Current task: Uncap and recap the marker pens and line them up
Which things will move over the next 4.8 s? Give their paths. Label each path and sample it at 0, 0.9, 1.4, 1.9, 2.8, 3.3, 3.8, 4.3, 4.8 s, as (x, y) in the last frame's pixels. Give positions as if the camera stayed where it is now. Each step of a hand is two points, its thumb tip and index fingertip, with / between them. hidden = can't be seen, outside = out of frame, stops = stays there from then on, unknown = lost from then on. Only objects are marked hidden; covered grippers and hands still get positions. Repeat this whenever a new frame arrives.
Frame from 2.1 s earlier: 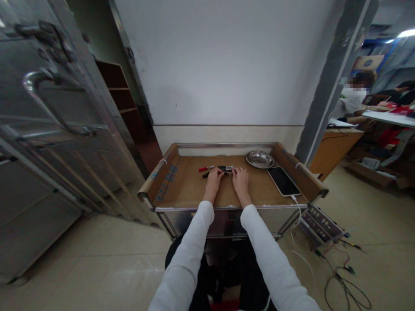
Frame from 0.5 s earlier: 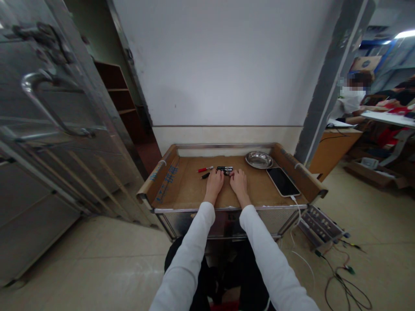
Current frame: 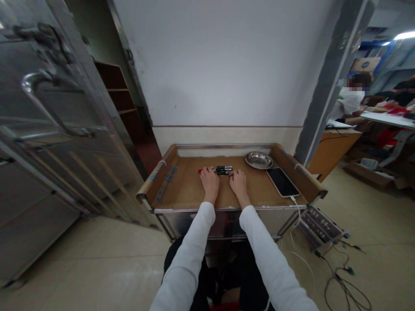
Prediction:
black marker pen: (208, 173) (224, 170) (220, 169) (219, 170) (226, 173) stops
left hand: (213, 174)/(213, 171) (223, 173)/(225, 172) (219, 170)/(215, 164) (214, 169)/(212, 165) (224, 178)/(226, 178) (223, 177)/(225, 176) (224, 176)/(226, 174) (222, 176)/(222, 176) (224, 174)/(223, 177)
right hand: (233, 177)/(231, 176) (231, 174)/(230, 166) (226, 176)/(223, 173) (225, 175)/(223, 173) (234, 170)/(232, 170) (230, 173)/(229, 172) (228, 176)/(226, 174) (229, 177)/(226, 174) (234, 176)/(229, 177)

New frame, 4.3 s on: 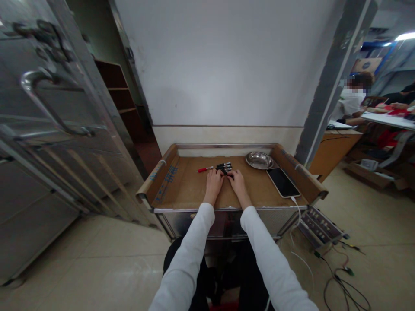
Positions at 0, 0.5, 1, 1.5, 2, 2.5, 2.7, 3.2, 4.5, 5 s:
red marker pen: (206, 169) (206, 169) (206, 169) (210, 168) (211, 170) (211, 170) (211, 170) (224, 173) stops
left hand: (222, 176)/(223, 176) (224, 174)/(223, 177) (213, 174)/(213, 171) (209, 175)/(207, 171) (207, 175)/(207, 174) (207, 175)/(207, 174) (206, 175)/(206, 174) (220, 173)/(223, 172) (219, 173)/(221, 172) (220, 178)/(222, 176)
right hand: (229, 177)/(227, 174) (234, 176)/(229, 177) (233, 177)/(229, 176) (233, 177)/(229, 175) (227, 180)/(221, 180) (224, 180)/(218, 176) (224, 181)/(218, 176) (230, 175)/(230, 166) (231, 173)/(230, 173) (232, 173)/(231, 173)

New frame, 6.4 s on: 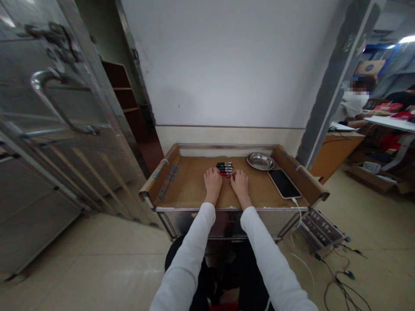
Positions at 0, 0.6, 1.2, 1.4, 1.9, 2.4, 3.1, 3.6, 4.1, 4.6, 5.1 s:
left hand: (217, 173)/(217, 173) (212, 174)/(214, 172) (212, 174)/(214, 172) (212, 174)/(214, 172) (219, 175)/(221, 172) (222, 178)/(225, 177) (222, 173)/(224, 170) (222, 173)/(224, 171) (222, 176)/(227, 173) (224, 176)/(225, 175) (219, 171)/(220, 170)
right hand: (233, 176)/(233, 175) (233, 174)/(234, 172) (235, 177)/(235, 173) (235, 177)/(234, 174) (234, 175)/(232, 172) (231, 178)/(231, 177) (231, 172)/(230, 172) (228, 174)/(225, 173) (231, 173)/(230, 172) (236, 174)/(235, 174) (229, 177)/(228, 161)

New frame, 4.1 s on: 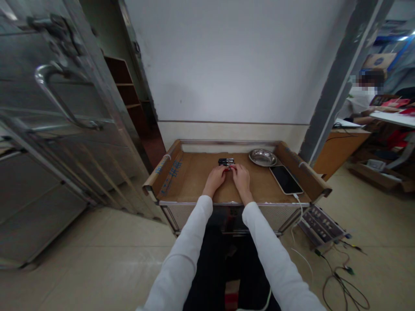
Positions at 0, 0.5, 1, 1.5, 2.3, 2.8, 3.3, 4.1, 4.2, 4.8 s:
red marker pen: (228, 168) (229, 168) (222, 167) (206, 168) stops
left hand: (224, 172)/(229, 168) (226, 172)/(227, 171) (221, 167)/(222, 165) (208, 169)/(212, 167) (221, 170)/(221, 171) (223, 172)/(223, 173) (225, 171)/(228, 168) (226, 170)/(225, 169) (225, 170)/(225, 170) (225, 169)/(228, 168)
right hand: (233, 168)/(232, 167) (238, 169)/(236, 169) (230, 173)/(230, 157) (233, 174)/(228, 168) (232, 173)/(231, 172) (233, 172)/(232, 171) (231, 172)/(230, 172) (234, 169)/(230, 168) stops

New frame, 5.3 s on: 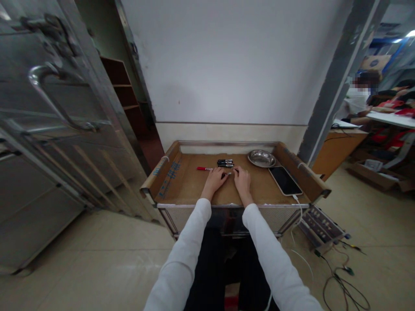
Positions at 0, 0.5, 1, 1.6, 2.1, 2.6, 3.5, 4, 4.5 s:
black marker pen: (227, 174) (223, 169) (208, 170) stops
left hand: (227, 175)/(226, 175) (223, 171)/(224, 169) (208, 170)/(209, 169) (210, 172)/(209, 169) (214, 172)/(214, 169) (221, 172)/(223, 170) (225, 172)/(226, 172) (224, 172)/(228, 168) (226, 174)/(227, 166)
right hand: (236, 170)/(234, 169) (228, 175)/(225, 162) (229, 176)/(227, 167) (229, 174)/(229, 166) (232, 173)/(231, 169) (234, 173)/(233, 171) (231, 173)/(230, 173) (230, 173)/(226, 172) (233, 170)/(231, 169)

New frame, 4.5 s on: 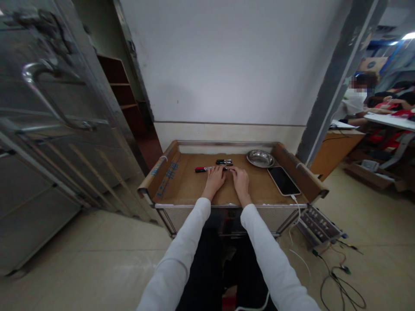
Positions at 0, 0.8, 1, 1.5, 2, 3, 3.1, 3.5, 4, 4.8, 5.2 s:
black marker pen: (226, 168) (227, 171) (225, 168) (207, 170) (204, 172) stops
black marker pen: (224, 163) (224, 163) (224, 163) (224, 163) (224, 163) (224, 163) (224, 163) (224, 163) (227, 164) (226, 168) (210, 167)
left hand: (224, 174)/(225, 167) (225, 173)/(225, 171) (223, 172)/(224, 169) (210, 172)/(209, 169) (208, 173)/(207, 171) (222, 169)/(225, 168) (223, 169)/(226, 168) (223, 170)/(226, 161) (228, 172)/(228, 163) (226, 170)/(225, 169) (214, 168)/(212, 168)
right hand: (232, 171)/(229, 170) (237, 170)/(234, 169) (231, 171)/(228, 162) (225, 175)/(227, 165) (223, 171)/(223, 165) (231, 169)/(230, 168) (230, 169)/(229, 169) (230, 170)/(226, 168) (236, 166)/(233, 165) (233, 169)/(229, 164) (229, 173)/(228, 160)

